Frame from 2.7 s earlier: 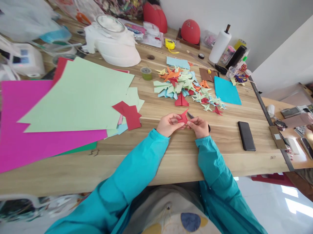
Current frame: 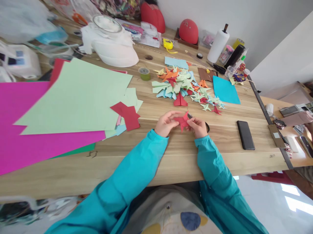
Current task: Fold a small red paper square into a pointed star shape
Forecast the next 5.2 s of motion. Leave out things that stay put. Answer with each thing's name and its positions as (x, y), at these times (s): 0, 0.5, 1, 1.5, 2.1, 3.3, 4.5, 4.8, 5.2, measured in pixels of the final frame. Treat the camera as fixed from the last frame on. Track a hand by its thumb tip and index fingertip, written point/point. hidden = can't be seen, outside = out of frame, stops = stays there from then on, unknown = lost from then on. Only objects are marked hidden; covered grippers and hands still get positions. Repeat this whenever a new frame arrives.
left hand: (182, 123)/(181, 114) (185, 126)/(186, 121) (184, 123)/(184, 118) (184, 122)/(183, 120) (183, 120)/(181, 119) (184, 121)/(181, 117) (186, 125)/(181, 123) stops
right hand: (187, 120)/(188, 124) (191, 118)/(189, 121) (184, 124)/(184, 121) (185, 122)/(186, 120) (183, 123)/(185, 122) (182, 125)/(183, 125) (185, 124)/(186, 123) (185, 124)/(185, 122) (190, 120)/(190, 119)

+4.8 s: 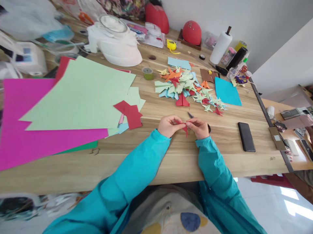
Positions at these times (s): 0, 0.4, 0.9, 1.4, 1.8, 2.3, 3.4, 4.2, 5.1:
red paper star: (185, 127) (183, 126) (185, 127) (187, 128) (185, 125) (184, 126) (187, 128) (187, 129) (182, 121)
left hand: (187, 125)/(182, 124) (187, 125)/(181, 124) (187, 125)/(182, 125) (189, 127)/(184, 119) (187, 124)/(183, 117) (182, 115)/(183, 115) (188, 126)/(185, 117) (188, 128)/(185, 118) (186, 123)/(183, 117)
right hand: (187, 124)/(187, 122) (192, 120)/(192, 120) (190, 120)/(190, 123) (192, 119)/(190, 126) (183, 126)/(187, 127) (184, 126)/(188, 127) (186, 123)/(189, 127) (190, 120)/(189, 128) (183, 126)/(184, 129)

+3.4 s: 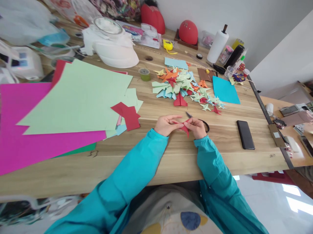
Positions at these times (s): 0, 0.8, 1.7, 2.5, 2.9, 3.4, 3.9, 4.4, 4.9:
red paper star: (185, 127) (185, 129) (180, 121) (179, 121) (178, 120) (182, 119) stops
left hand: (185, 125)/(183, 117) (186, 127)/(184, 117) (184, 123)/(181, 117) (182, 119)/(177, 115) (181, 118)/(177, 115) (183, 120)/(180, 117) (185, 123)/(181, 118) (181, 118)/(182, 116) (185, 123)/(183, 115)
right hand: (184, 123)/(187, 126) (187, 119)/(188, 128) (181, 126)/(183, 128) (185, 121)/(181, 124) (185, 121)/(183, 125) (184, 122)/(183, 126) (183, 123)/(184, 125) (186, 120)/(187, 123) (187, 120)/(187, 115)

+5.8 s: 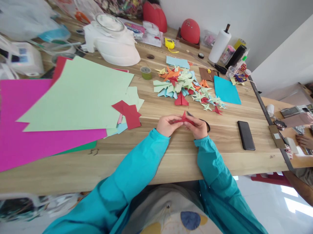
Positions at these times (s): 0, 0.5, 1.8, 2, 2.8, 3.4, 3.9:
right hand: (184, 123)/(184, 117) (184, 125)/(183, 122) (186, 123)/(188, 123) (187, 123)/(189, 122) (187, 123)/(188, 123) (189, 122)/(190, 120) (189, 122)/(189, 119)

